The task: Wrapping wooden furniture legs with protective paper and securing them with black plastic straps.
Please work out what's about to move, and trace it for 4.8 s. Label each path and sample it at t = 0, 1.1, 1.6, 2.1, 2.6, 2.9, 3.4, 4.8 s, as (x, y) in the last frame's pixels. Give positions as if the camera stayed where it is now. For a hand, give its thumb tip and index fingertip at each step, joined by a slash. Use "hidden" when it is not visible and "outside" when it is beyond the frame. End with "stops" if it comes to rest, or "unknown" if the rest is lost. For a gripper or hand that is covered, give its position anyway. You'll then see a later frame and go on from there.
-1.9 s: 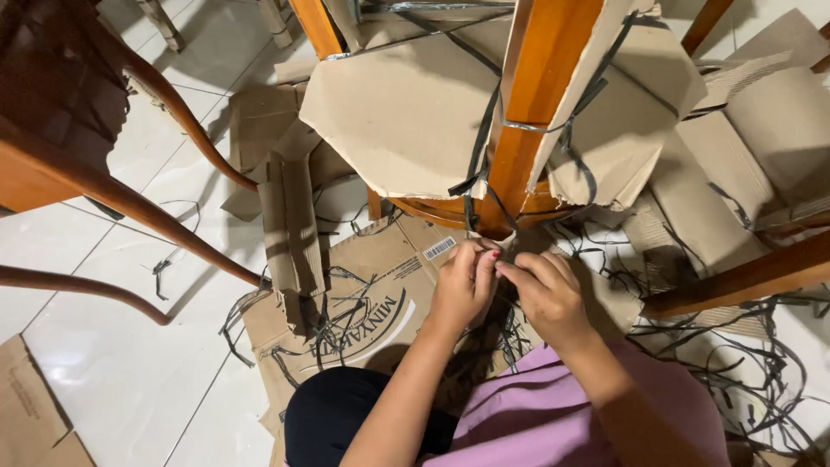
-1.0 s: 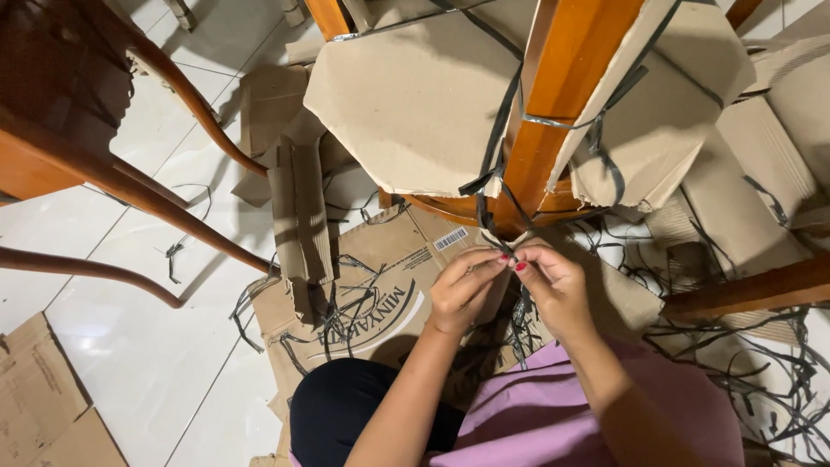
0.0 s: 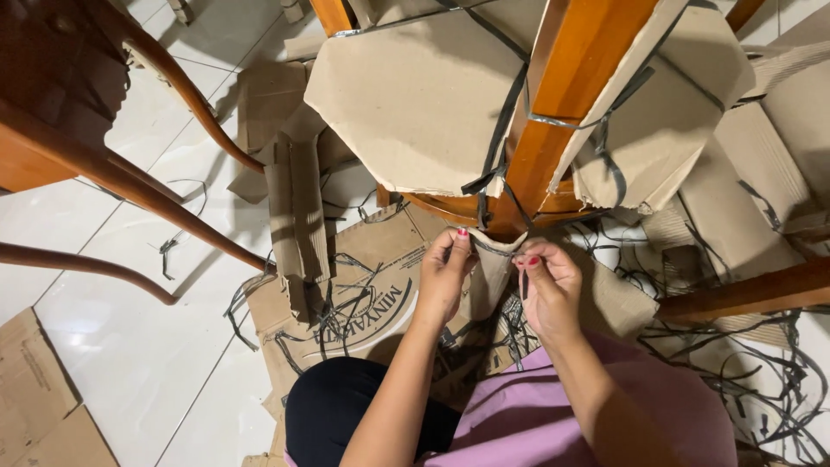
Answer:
black plastic strap: (497, 252) (498, 247) (499, 247) (498, 246) (493, 243) (499, 246) (484, 270) (495, 252)
left hand: (463, 233)/(473, 250) (441, 241)/(451, 245) (435, 238)/(446, 237) (438, 233)/(443, 225) (485, 242)/(480, 234) (484, 247)/(480, 252) (496, 255)/(499, 252) (491, 258)/(457, 222)
right hand: (532, 255)/(529, 255) (550, 252)/(559, 240) (554, 268)/(537, 271) (554, 278)/(536, 295) (528, 270)/(514, 283) (527, 269)/(514, 286) (482, 275)/(476, 279) (503, 251)/(501, 255)

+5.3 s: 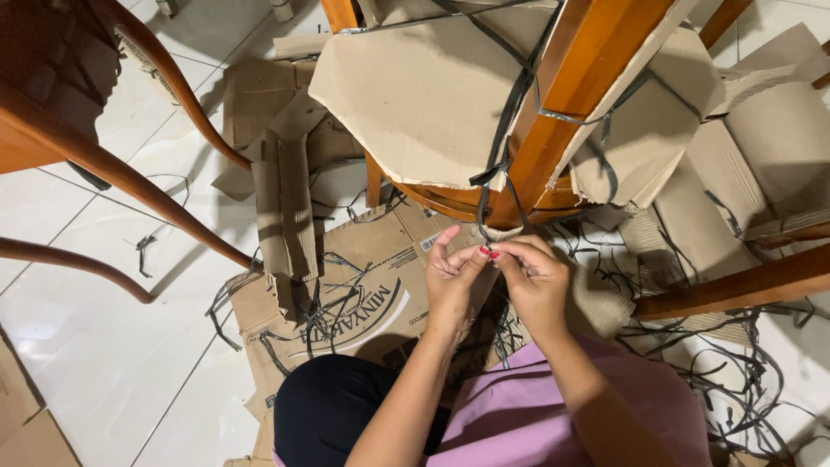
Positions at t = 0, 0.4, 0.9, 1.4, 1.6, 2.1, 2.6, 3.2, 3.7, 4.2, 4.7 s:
black plastic strap: (489, 249) (485, 253) (500, 239) stops
black plastic strap: hidden hidden hidden (482, 328) (470, 338) (504, 357) (504, 341) (554, 306) (549, 255) (515, 261) (490, 302)
left hand: (485, 247)/(458, 227) (468, 254)/(457, 258) (459, 245)/(433, 250) (506, 412)/(497, 391) (468, 397)/(462, 390) (506, 318)/(521, 329) (510, 326)/(515, 320) (462, 298)/(470, 291) (450, 264)/(449, 255) (443, 233)/(458, 229) (475, 309)/(471, 303)
right hand: (495, 250)/(493, 246) (493, 254)/(493, 249) (539, 251)/(562, 242) (479, 332)/(492, 337) (477, 327)/(484, 332) (509, 378)/(508, 381) (504, 354)/(491, 321) (594, 309)/(592, 301) (567, 264)/(563, 256) (518, 261)/(522, 264) (502, 306)/(496, 299)

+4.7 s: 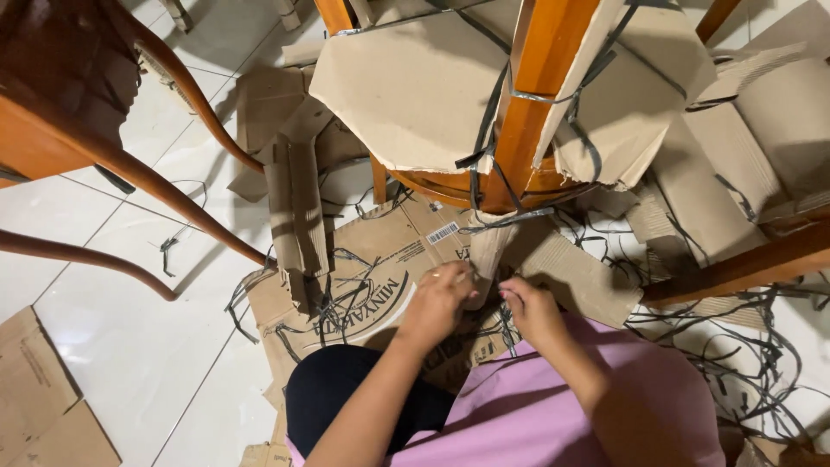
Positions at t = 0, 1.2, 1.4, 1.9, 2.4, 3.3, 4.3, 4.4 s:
black plastic strap: (490, 288) (473, 264) (472, 265) (476, 275) (465, 273) (480, 265) (469, 258) (468, 259)
left hand: (474, 295)/(471, 289) (472, 255)/(461, 238) (463, 260)/(448, 238) (469, 281)/(476, 284) (445, 256)/(448, 259) (464, 263)/(464, 259) (472, 265)/(470, 276) (469, 264)/(469, 277)
right hand: (503, 292)/(497, 286) (489, 275)/(478, 275) (486, 280)/(482, 280) (486, 282)/(482, 281) (479, 287)/(478, 305) (509, 278)/(511, 287) (479, 271)/(472, 260) (480, 271)/(475, 262)

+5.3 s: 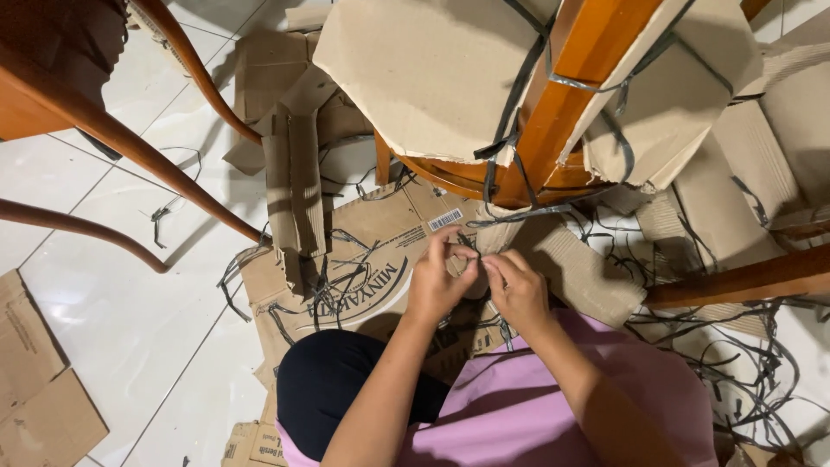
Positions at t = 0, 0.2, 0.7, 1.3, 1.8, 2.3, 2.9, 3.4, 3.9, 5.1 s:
black plastic strap: (476, 253) (481, 258) (478, 261) (495, 263) stops
black plastic strap: hidden hidden hidden hidden (493, 313) (518, 319) (512, 306) (563, 257) (517, 273) (479, 306)
left hand: (474, 265)/(459, 229) (476, 263)/(450, 231) (469, 259)/(448, 250) (445, 321)/(442, 303) (452, 341)/(445, 330) (504, 325)/(508, 315) (483, 291)/(498, 291) (443, 269)/(445, 260) (464, 261)/(464, 256) (482, 309)/(491, 308)
right hand: (488, 264)/(482, 259) (487, 267)/(485, 262) (488, 268)/(485, 266) (536, 314)/(541, 315) (504, 296)/(509, 297) (541, 329)/(532, 336) (528, 315)/(522, 311) (582, 274)/(582, 274) (510, 275)/(505, 278) (486, 315)/(479, 312)

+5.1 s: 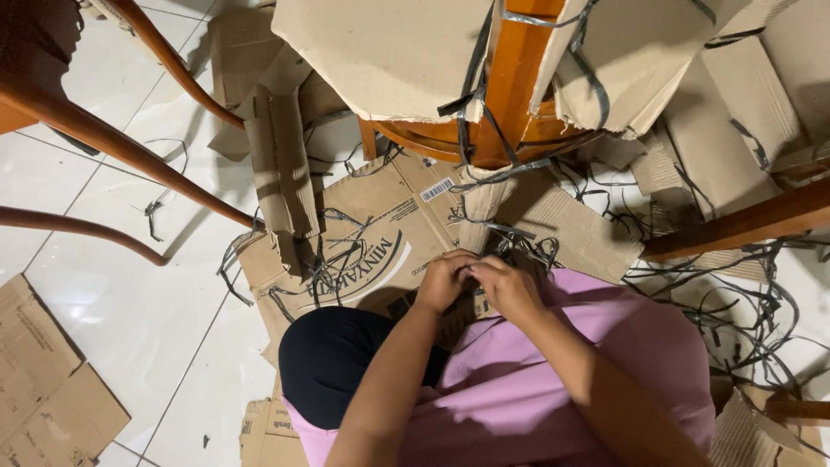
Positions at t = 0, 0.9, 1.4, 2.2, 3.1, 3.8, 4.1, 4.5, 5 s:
black plastic strap: (469, 266) (469, 263) (464, 262) (474, 260) (469, 257) (465, 252) (465, 252) (463, 250) (465, 258)
left hand: (473, 269)/(482, 267) (459, 256)/(450, 247) (457, 262)/(462, 262) (460, 257)/(458, 262) (471, 259)/(475, 255) (465, 260)/(466, 257) (463, 257)/(465, 258) (462, 253)/(461, 257) (471, 266)/(451, 244)
right hand: (477, 274)/(470, 272) (477, 268)/(476, 268) (479, 266)/(477, 266) (500, 250)/(495, 251) (473, 263)/(466, 255) (476, 257)/(468, 258) stops

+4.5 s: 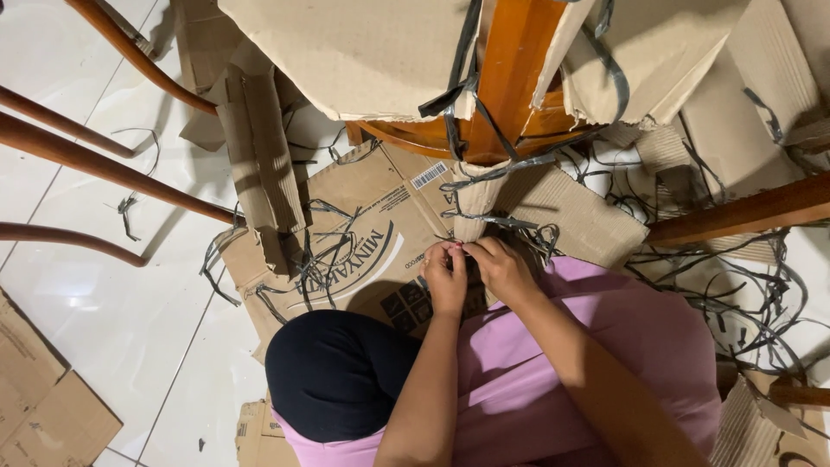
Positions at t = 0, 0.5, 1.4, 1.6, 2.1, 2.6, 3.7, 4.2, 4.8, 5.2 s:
left hand: (458, 246)/(457, 250) (468, 259)/(446, 237) (464, 254)/(440, 255) (469, 257)/(456, 261) (471, 257)/(452, 268) (466, 262)/(443, 269) (474, 258)/(470, 255) (465, 258)/(466, 257) (451, 250)/(455, 255) (435, 250)/(428, 243)
right hand: (478, 251)/(466, 249) (475, 253)/(468, 251) (473, 256)/(469, 251) (475, 259)/(469, 252) (475, 259)/(466, 257) (476, 260)/(468, 257) (477, 257)/(469, 251) (475, 257)/(473, 252) (485, 247)/(489, 247) (514, 254)/(506, 250)

